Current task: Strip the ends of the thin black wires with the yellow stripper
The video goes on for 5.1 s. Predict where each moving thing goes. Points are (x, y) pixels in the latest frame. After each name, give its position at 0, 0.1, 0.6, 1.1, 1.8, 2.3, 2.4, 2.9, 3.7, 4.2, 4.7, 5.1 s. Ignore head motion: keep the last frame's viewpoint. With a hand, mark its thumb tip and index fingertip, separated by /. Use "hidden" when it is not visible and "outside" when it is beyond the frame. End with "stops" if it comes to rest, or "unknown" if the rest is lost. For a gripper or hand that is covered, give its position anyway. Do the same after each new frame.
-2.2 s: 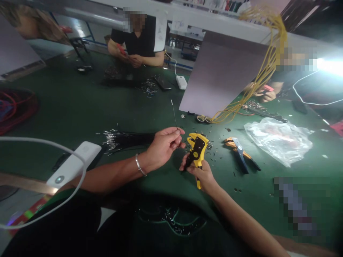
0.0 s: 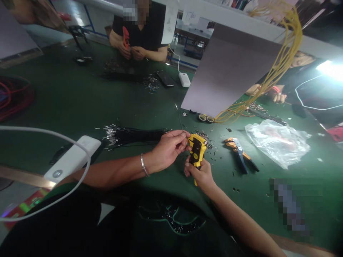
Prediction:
yellow and black wire stripper: (197, 156) (197, 155) (197, 156) (198, 156) (200, 155) (203, 155) (203, 155) (203, 155) (201, 156) (197, 155) (192, 156) (189, 156)
left hand: (187, 134)/(190, 136) (187, 134)/(190, 136) (187, 135)/(190, 136) (187, 136)/(190, 137) (186, 136)/(190, 137) (187, 136)/(191, 138) (188, 136)/(191, 138) (187, 137)/(191, 138) (189, 136)/(193, 136) (188, 136)/(191, 137) (186, 138)/(186, 142) (185, 139)/(184, 142)

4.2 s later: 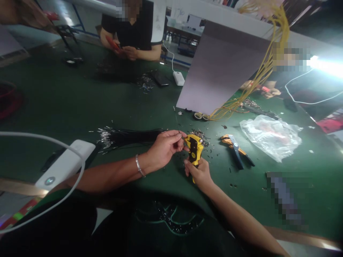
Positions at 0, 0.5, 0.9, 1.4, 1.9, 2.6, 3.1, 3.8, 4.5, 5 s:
yellow and black wire stripper: (194, 154) (189, 155) (186, 155) (188, 155) (187, 155) (197, 152) (201, 150) (191, 151) (188, 154) (201, 152)
thin black wire: (178, 127) (179, 129) (180, 129) (182, 129) (181, 131) (179, 126) (178, 131) hidden hidden (182, 147)
left hand: (184, 135)/(187, 137) (182, 138)/(182, 141) (181, 139)/(180, 142) (183, 138)/(180, 142) (181, 139)/(180, 142) (181, 134)/(183, 134) (184, 137)/(184, 139) (191, 153)/(192, 154) (195, 154)/(188, 154) (189, 149)/(188, 151)
right hand: (184, 160)/(188, 164) (185, 161)/(188, 164) (185, 163)/(189, 166) (184, 163)/(188, 166) (183, 163)/(186, 165) (187, 158)/(191, 160) (191, 155)/(195, 158) (192, 161)/(193, 159) (190, 164)/(189, 154) (191, 162)/(189, 158)

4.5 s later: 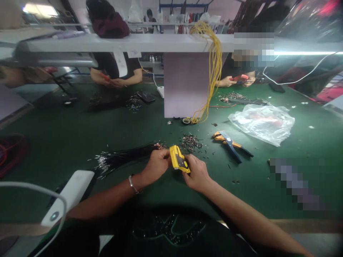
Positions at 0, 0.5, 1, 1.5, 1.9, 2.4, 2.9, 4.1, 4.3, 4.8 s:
yellow and black wire stripper: (181, 161) (189, 156) (186, 159) (186, 160) (186, 161) (186, 162) (187, 162) (194, 153) (193, 153) (190, 154)
thin black wire: hidden (170, 156) (170, 157) (170, 157) (171, 158) (172, 159) (172, 159) (169, 151) (168, 149) (167, 143)
left hand: (182, 160)/(178, 161) (177, 157)/(177, 158) (177, 157)/(178, 161) (179, 159)/(180, 165) (179, 159)/(178, 164) (178, 160)/(177, 164) (178, 161)/(177, 165) (174, 146)/(176, 162) (171, 143)/(177, 146) (170, 144)/(171, 143)
right hand: (185, 170)/(182, 161) (181, 169)/(181, 165) (178, 173)/(179, 167) (178, 173)/(179, 169) (177, 171)/(180, 170) (177, 171)/(181, 171) (177, 171)/(183, 172) (189, 160)/(192, 162) (187, 162)/(190, 164) (183, 163)/(186, 164)

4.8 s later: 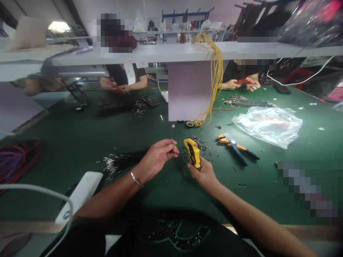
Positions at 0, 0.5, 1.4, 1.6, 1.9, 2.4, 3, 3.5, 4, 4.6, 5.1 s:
yellow and black wire stripper: (195, 156) (192, 157) (191, 155) (190, 155) (187, 155) (195, 153) (198, 154) (195, 159) (194, 159) (194, 156) (183, 166)
thin black wire: (173, 145) (177, 142) (175, 156) (175, 157) (171, 155) (164, 149) (164, 150) (162, 152) (164, 152) (156, 145) (151, 143)
left hand: (175, 146)/(176, 145) (179, 154)/(179, 153) (183, 157)/(181, 159) (186, 158)/(184, 160) (186, 159)/(182, 163) (179, 153)/(175, 155) (180, 154)/(178, 157) (177, 152)/(176, 155) (177, 152)/(177, 155) (173, 146)/(171, 149) (169, 143)/(170, 146)
right hand: (188, 165)/(191, 166) (184, 165)/(188, 167) (184, 165)/(187, 166) (184, 165)/(187, 166) (184, 168)/(185, 167) (190, 163)/(192, 161) (191, 166)/(191, 162) (187, 173)/(186, 165) (187, 174)/(184, 166) (189, 169)/(187, 163) (188, 173)/(185, 161)

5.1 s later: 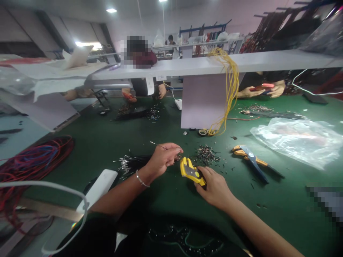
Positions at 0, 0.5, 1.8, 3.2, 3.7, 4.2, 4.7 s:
yellow and black wire stripper: (194, 174) (186, 187) (188, 190) stops
thin black wire: (164, 148) (165, 148) (173, 154) (173, 158) stops
left hand: (182, 149)/(182, 152) (182, 152)/(182, 156) (189, 162)/(188, 166) (191, 161)/(185, 164) (189, 160)/(184, 163) (191, 162)/(187, 166) (189, 158)/(187, 161)
right hand: (199, 182)/(196, 169) (193, 192)/(190, 179) (194, 162)/(187, 164) (193, 157)/(192, 161) (192, 156)/(191, 160) (209, 144)/(206, 147) (201, 157)/(201, 162)

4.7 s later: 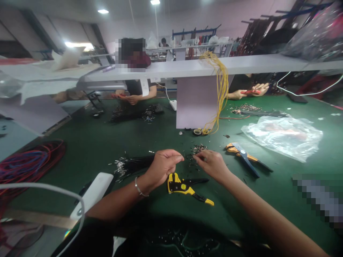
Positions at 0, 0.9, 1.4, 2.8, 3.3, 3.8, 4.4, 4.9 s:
yellow and black wire stripper: (185, 187) (185, 187) (185, 187) (204, 159) (198, 163) stops
thin black wire: (167, 157) (171, 160) (170, 158) (157, 148) (162, 150) (163, 152) (166, 153) (169, 156)
left hand: (184, 157)/(183, 160) (184, 160)/(183, 165) (184, 160)/(182, 163) (174, 147)/(171, 150) (178, 152)/(176, 155) (179, 154)/(176, 157) (180, 156)/(178, 158) (182, 158)/(180, 161)
right hand: (196, 155)/(197, 160) (183, 159)/(185, 158) (187, 159)/(188, 160) (211, 170)/(199, 161) (203, 175)/(191, 162) (197, 180)/(192, 167) (200, 184)/(190, 167) (201, 186)/(190, 167)

